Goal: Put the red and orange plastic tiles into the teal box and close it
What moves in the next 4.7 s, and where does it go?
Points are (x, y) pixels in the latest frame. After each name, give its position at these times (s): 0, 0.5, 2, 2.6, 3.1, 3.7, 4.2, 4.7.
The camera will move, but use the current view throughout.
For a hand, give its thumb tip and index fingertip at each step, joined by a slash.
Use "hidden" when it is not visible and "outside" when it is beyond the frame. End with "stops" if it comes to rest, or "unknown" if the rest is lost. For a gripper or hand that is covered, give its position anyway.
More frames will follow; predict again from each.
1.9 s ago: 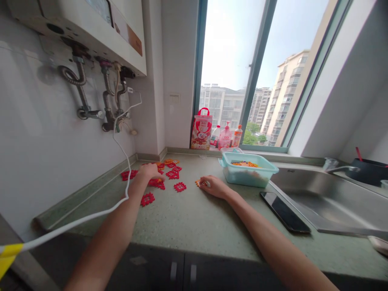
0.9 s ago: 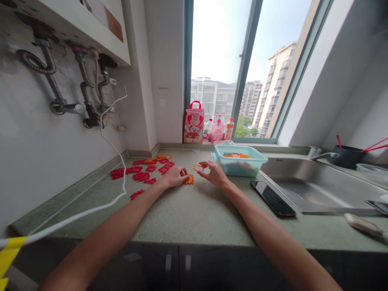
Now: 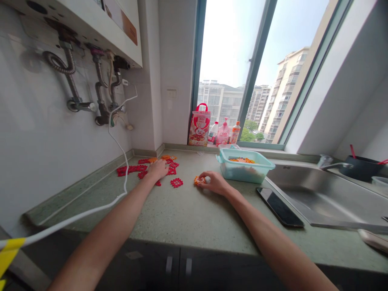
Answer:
orange plastic tile: (152, 159) (152, 159) (152, 159) (153, 158) (163, 152) (169, 156) (172, 155) (177, 156)
left hand: (169, 167)/(167, 166) (167, 164)/(166, 166) (194, 181)/(193, 166) (155, 162)/(151, 159) (164, 155)/(159, 153) (170, 160)/(164, 156) (171, 160)/(166, 158) (181, 155)/(174, 156)

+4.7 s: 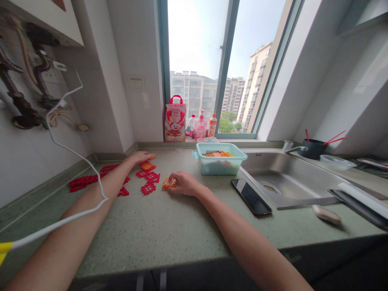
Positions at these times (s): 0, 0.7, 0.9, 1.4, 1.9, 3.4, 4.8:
orange plastic tile: (171, 183) (175, 172) (172, 176) (182, 162) (212, 151) hidden hidden
orange plastic tile: (166, 185) (172, 185) (169, 181) (181, 163) hidden hidden hidden
orange plastic tile: (151, 157) (161, 180) (157, 181) (150, 181) (152, 179) (162, 184) (175, 164)
orange plastic tile: (146, 165) hidden hidden hidden hidden (137, 187) (175, 167)
left hand: (155, 155)/(149, 156) (169, 187)/(170, 180) (166, 188)/(166, 182) (159, 186)/(159, 181) (160, 186)/(159, 181) (134, 193)/(133, 187) (147, 173)/(149, 172)
right hand: (168, 191)/(169, 183) (174, 178)/(175, 172) (172, 184)/(172, 177) (183, 168)/(183, 161) (208, 149)/(211, 148) (167, 189)/(166, 186) (178, 169)/(176, 164)

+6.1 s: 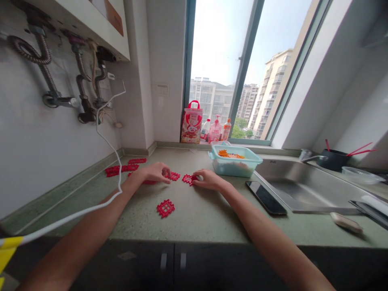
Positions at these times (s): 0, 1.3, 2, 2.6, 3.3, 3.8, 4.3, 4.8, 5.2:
red plastic tile: (166, 209) (166, 209) (166, 209) (166, 209) (166, 209) (181, 175) (183, 180) (183, 178) (198, 175)
red plastic tile: (189, 179) (194, 175) (199, 168) (200, 173) (243, 156) stops
red plastic tile: (173, 176) (184, 177) (198, 183) (198, 176) hidden hidden hidden hidden hidden
red plastic tile: (172, 181) (172, 181) (172, 181) (172, 181) (172, 181) (172, 181) (172, 181) (172, 181) (184, 182)
red plastic tile: hidden hidden hidden hidden (132, 175) (132, 175) (132, 175) (159, 174) (178, 173)
left hand: (169, 182)/(168, 179) (176, 185)/(180, 173) (173, 178)/(171, 164) (174, 178)/(170, 165) (176, 177)/(171, 164) (180, 179)/(177, 165) (183, 154)/(181, 157) (140, 172)/(136, 164) (178, 181)/(178, 168)
right hand: (193, 182)/(191, 181) (192, 181)/(191, 175) (198, 173)/(197, 170) (198, 179)/(197, 175) (204, 163)/(202, 160) (177, 180)/(177, 174) (200, 162)/(198, 159) (181, 185)/(180, 180) (195, 180)/(195, 176)

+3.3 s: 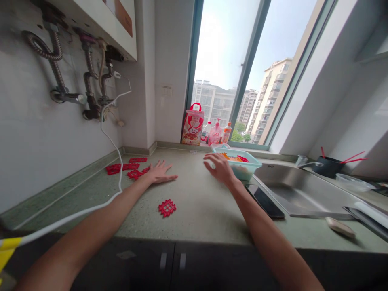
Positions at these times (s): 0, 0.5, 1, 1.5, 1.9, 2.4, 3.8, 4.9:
red plastic tile: (167, 208) (182, 175) (184, 180) (185, 179) (199, 177) (192, 183) hidden hidden
red plastic tile: hidden hidden (174, 178) (174, 178) (185, 183) (189, 185) (236, 154) hidden
red plastic tile: hidden hidden (197, 169) (197, 169) (197, 169) (197, 169) (197, 169) (187, 177)
red plastic tile: (135, 174) (135, 174) (135, 174) (161, 173) (179, 173) (180, 175) (179, 174) (180, 177)
left hand: (177, 177)/(172, 165) (181, 180)/(178, 165) (185, 155)/(183, 158) (142, 172)/(136, 163) (179, 181)/(179, 169) (181, 179)/(181, 169) (178, 178)/(178, 168) (179, 172)/(183, 171)
right hand: (206, 164)/(204, 162) (179, 180)/(179, 174) (201, 163)/(199, 161) (182, 185)/(181, 181) (195, 181)/(195, 177) (190, 188)/(190, 184) (239, 153)/(239, 150) (186, 183)/(185, 179)

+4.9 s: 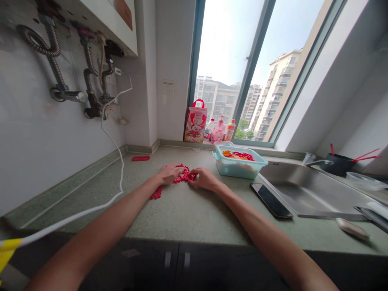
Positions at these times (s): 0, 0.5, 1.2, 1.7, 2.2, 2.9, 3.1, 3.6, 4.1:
red plastic tile: (191, 176) (189, 172) (235, 141) (229, 153) hidden hidden hidden hidden hidden
red plastic tile: (184, 175) (180, 171) (181, 169) (186, 172) (195, 168) (192, 169) (185, 178) (189, 172) (231, 152)
red plastic tile: hidden (178, 185) (178, 185) (178, 185) (178, 185) (178, 185) (181, 186) (188, 174) (230, 153)
left hand: (183, 171)/(186, 169) (179, 180)/(186, 162) (180, 178)/(185, 165) (180, 182)/(187, 165) (183, 182)/(187, 163) (183, 169)/(186, 162) (176, 165)/(181, 164) (176, 162)/(179, 162) (176, 161)/(179, 164)
right hand: (189, 182)/(189, 178) (191, 176)/(190, 171) (233, 146)/(236, 142) (206, 162)/(201, 160) (194, 170)/(193, 166) (192, 175)/(191, 169) (189, 183)/(184, 177) (193, 177)/(189, 173) (230, 154)/(234, 151)

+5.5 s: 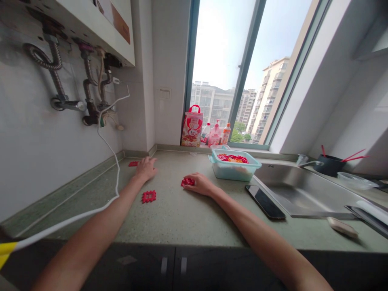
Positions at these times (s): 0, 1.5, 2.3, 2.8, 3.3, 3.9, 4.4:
red plastic tile: (188, 182) (199, 176) (246, 152) (244, 156) (242, 155) hidden hidden
long red plastic tile: (136, 163) (192, 177) (245, 151) (242, 156) hidden hidden hidden
left hand: (155, 168)/(156, 160) (159, 164)/(162, 164) (161, 165)/(163, 166) stops
right hand: (184, 187)/(183, 180) (196, 181)/(195, 176) (244, 152)/(247, 148) (241, 158)/(246, 157) (240, 156)/(242, 151) (238, 159)/(237, 157) (184, 180)/(178, 170)

